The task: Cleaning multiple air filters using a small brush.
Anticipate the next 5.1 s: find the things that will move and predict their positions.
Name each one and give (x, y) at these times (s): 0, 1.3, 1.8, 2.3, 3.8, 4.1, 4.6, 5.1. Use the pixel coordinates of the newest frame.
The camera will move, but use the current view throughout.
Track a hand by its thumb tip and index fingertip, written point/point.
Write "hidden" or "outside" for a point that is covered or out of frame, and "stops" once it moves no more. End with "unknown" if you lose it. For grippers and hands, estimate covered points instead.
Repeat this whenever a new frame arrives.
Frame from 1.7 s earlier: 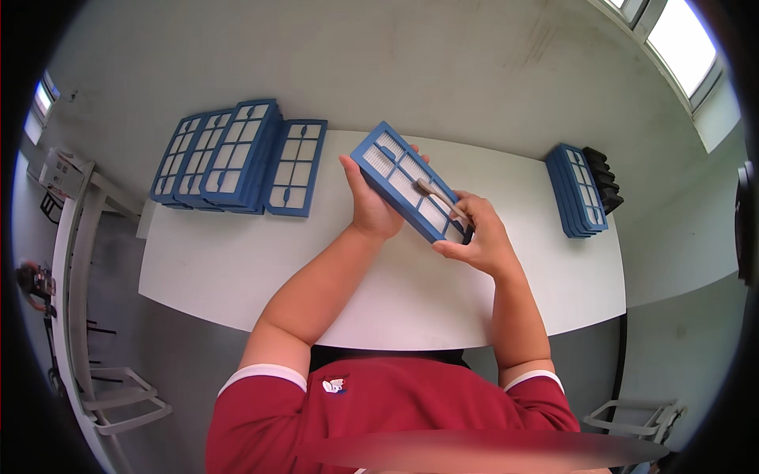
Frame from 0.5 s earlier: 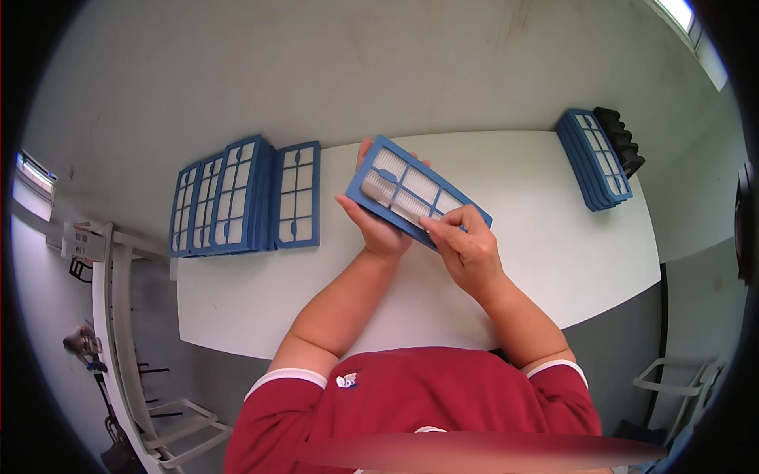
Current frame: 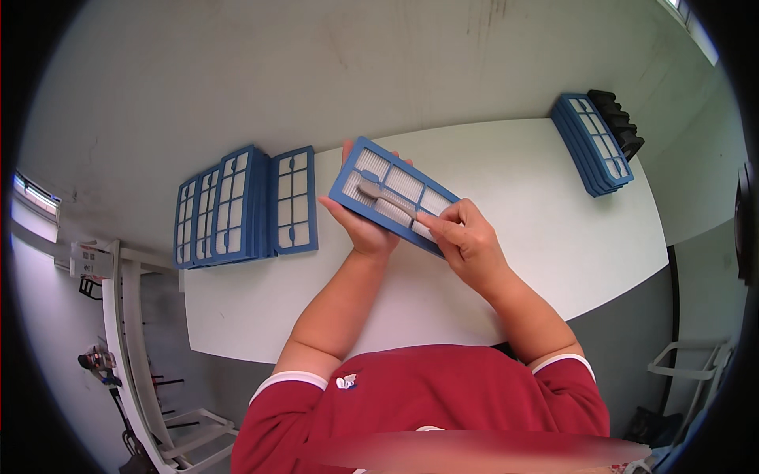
blue-framed air filter: (395, 196) (385, 194) (378, 190) (370, 188) (367, 187) (364, 188) (357, 185) (351, 183)
small gray toothbrush: (407, 209) (414, 209) (406, 225) (411, 228) (420, 217) (420, 225) (432, 209) (430, 225)
left hand: (311, 200)/(356, 142) (307, 194)/(354, 149) (300, 193)/(344, 148) (291, 197)/(332, 149) (293, 195)/(329, 151) (290, 197)/(326, 151) (284, 199)/(319, 151) (278, 201)/(309, 152)
right hand: (436, 234)/(419, 220) (436, 225)/(427, 215) (430, 238)/(418, 227) (433, 241)/(422, 230) (438, 230)/(429, 220) (440, 236)/(431, 227) (451, 221)/(448, 212) (451, 232)/(446, 225)

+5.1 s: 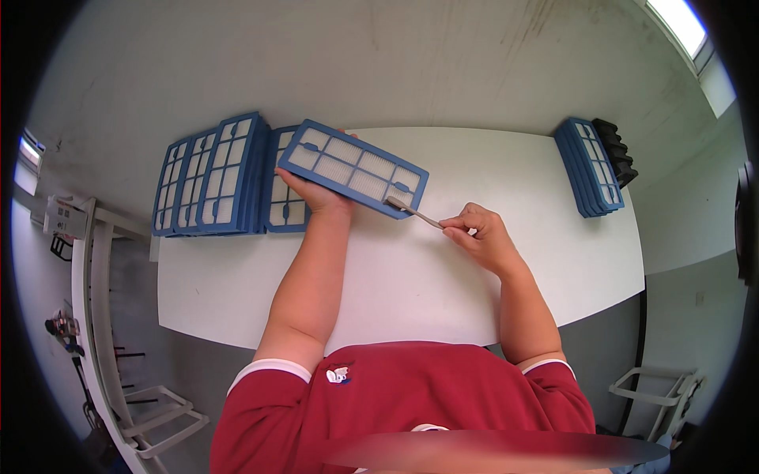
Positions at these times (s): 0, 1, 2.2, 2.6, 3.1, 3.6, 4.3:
blue-framed air filter: (353, 167) hidden (361, 168) (367, 170) (368, 171) (374, 172) (380, 174)
small gray toothbrush: (428, 220) (447, 199) (446, 194) (446, 191) (432, 203) (434, 199) (432, 197)
right hand: (449, 230)/(445, 222) (466, 212)/(463, 203) (462, 208)/(461, 201) (463, 206)/(461, 197) (449, 219)/(446, 210) (451, 212)/(449, 204) (448, 208)/(451, 205)

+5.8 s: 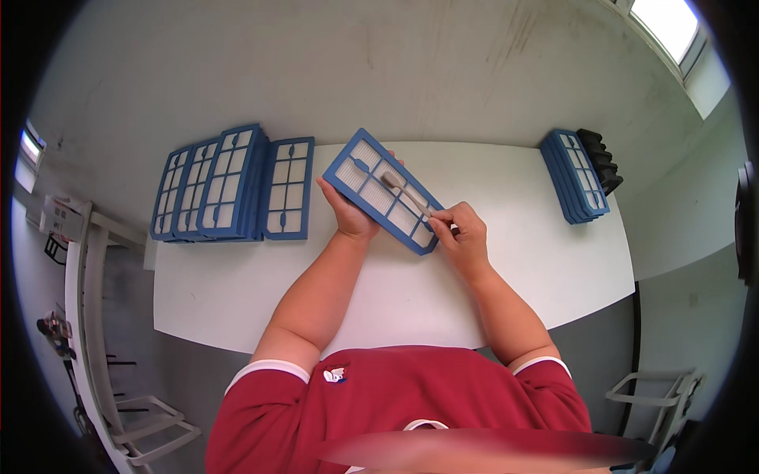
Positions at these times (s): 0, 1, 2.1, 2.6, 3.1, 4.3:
blue-framed air filter: (385, 191) (390, 194) (399, 201) (385, 191) (401, 194) (394, 199)
small gray toothbrush: (421, 207) (413, 199) (420, 183) (416, 195) (456, 185) (394, 183)
left hand: (309, 179)/(368, 144) (314, 180)/(378, 146) (324, 184)/(393, 151) (317, 169)/(363, 155) (328, 159)/(374, 150) (324, 170)/(393, 149)
right hand: (435, 219)/(437, 215) (428, 215)/(432, 211) (436, 201)/(438, 196) (420, 228)/(430, 198) (449, 204)/(444, 196) (419, 203)/(401, 185)

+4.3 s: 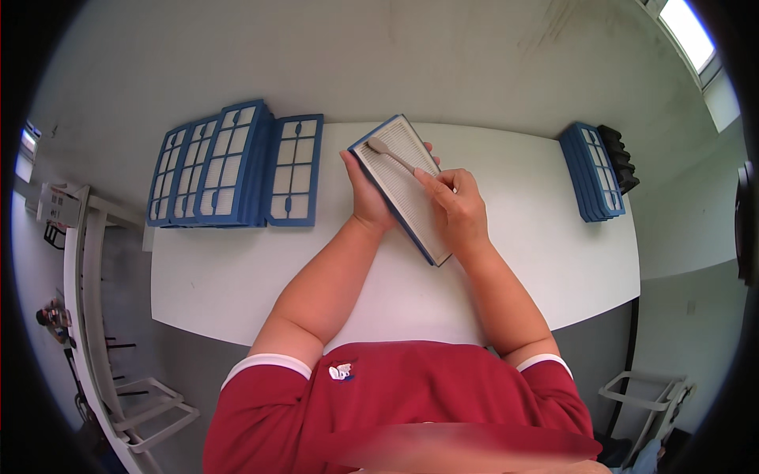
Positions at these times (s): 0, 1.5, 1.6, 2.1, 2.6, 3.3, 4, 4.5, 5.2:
blue-framed air filter: (409, 186) (398, 182) (399, 183) (389, 177) (386, 176) (380, 171) (377, 168) (374, 167) (364, 161)
small gray toothbrush: (410, 168) (419, 172) (429, 165) (409, 181) (400, 191) (416, 180) (402, 193) (428, 171) (415, 192)
left hand: (333, 151)/(409, 131) (317, 155)/(390, 125) (318, 154)/(391, 125) (312, 154)/(382, 122) (309, 154)/(375, 120) (298, 154)/(358, 115) (292, 155)/(348, 114) (292, 155)/(350, 112) (279, 160)/(328, 112)
right hand: (435, 191)/(418, 172) (440, 194)/(429, 178) (447, 190)/(436, 173) (432, 203)/(419, 187) (423, 211)/(412, 194) (436, 200)/(425, 186) (424, 209)/(419, 200) (443, 191)/(445, 185) (432, 204)/(443, 204)

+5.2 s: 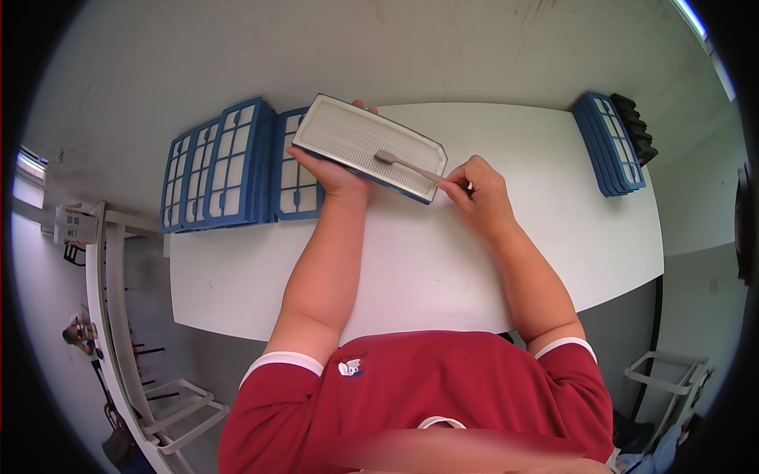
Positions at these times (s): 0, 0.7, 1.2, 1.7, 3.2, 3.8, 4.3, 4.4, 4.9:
blue-framed air filter: (370, 147) (366, 146) (376, 151) (369, 151) (372, 124) (192, 165) (198, 164) (200, 162) (198, 173)
small gray toothbrush: (425, 174) (433, 182) (457, 181) (462, 186) (486, 175) (472, 178) stops
left hand: (284, 154)/(328, 101) (282, 155)/(323, 102) (291, 152)/(338, 104) (284, 154)/(330, 102) (378, 153)/(362, 97) (209, 164)/(184, 157) (216, 162)/(195, 154) (218, 161)/(196, 152) (172, 160)/(159, 157)
right hand: (444, 185)/(455, 185) (454, 189)/(465, 190) (476, 191)/(485, 191) (481, 198)/(489, 197) (481, 192)/(464, 192) (466, 195)/(455, 199) unknown

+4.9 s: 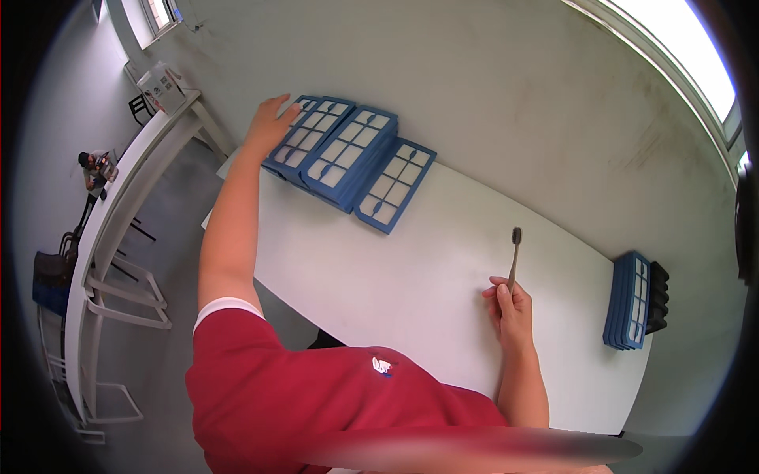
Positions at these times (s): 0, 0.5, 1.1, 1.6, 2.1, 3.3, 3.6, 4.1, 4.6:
small gray toothbrush: (512, 271) (510, 273) (509, 271) (520, 262) (633, 296) (502, 213) (498, 216) (485, 230) (488, 249)
blue-framed air filter: (638, 299) (638, 299) (638, 299) (638, 299) (636, 294) (496, 199) (498, 199) (495, 209) (483, 237)
left hand: (300, 109)/(288, 98) (342, 141)/(313, 118) (338, 140)/(325, 119) (372, 142)/(372, 107) (478, 202)/(489, 171) (423, 169)/(475, 135) (429, 175)/(483, 141) (428, 168)/(489, 145) (423, 190)/(475, 171)
right hand: (502, 284)/(491, 282) (501, 284)/(489, 282) (499, 284)/(487, 282) (513, 276)/(503, 267) (626, 315)/(635, 314) (512, 244)/(510, 217) (508, 246)/(505, 221) (492, 261)/(490, 240) (498, 282)/(496, 258)

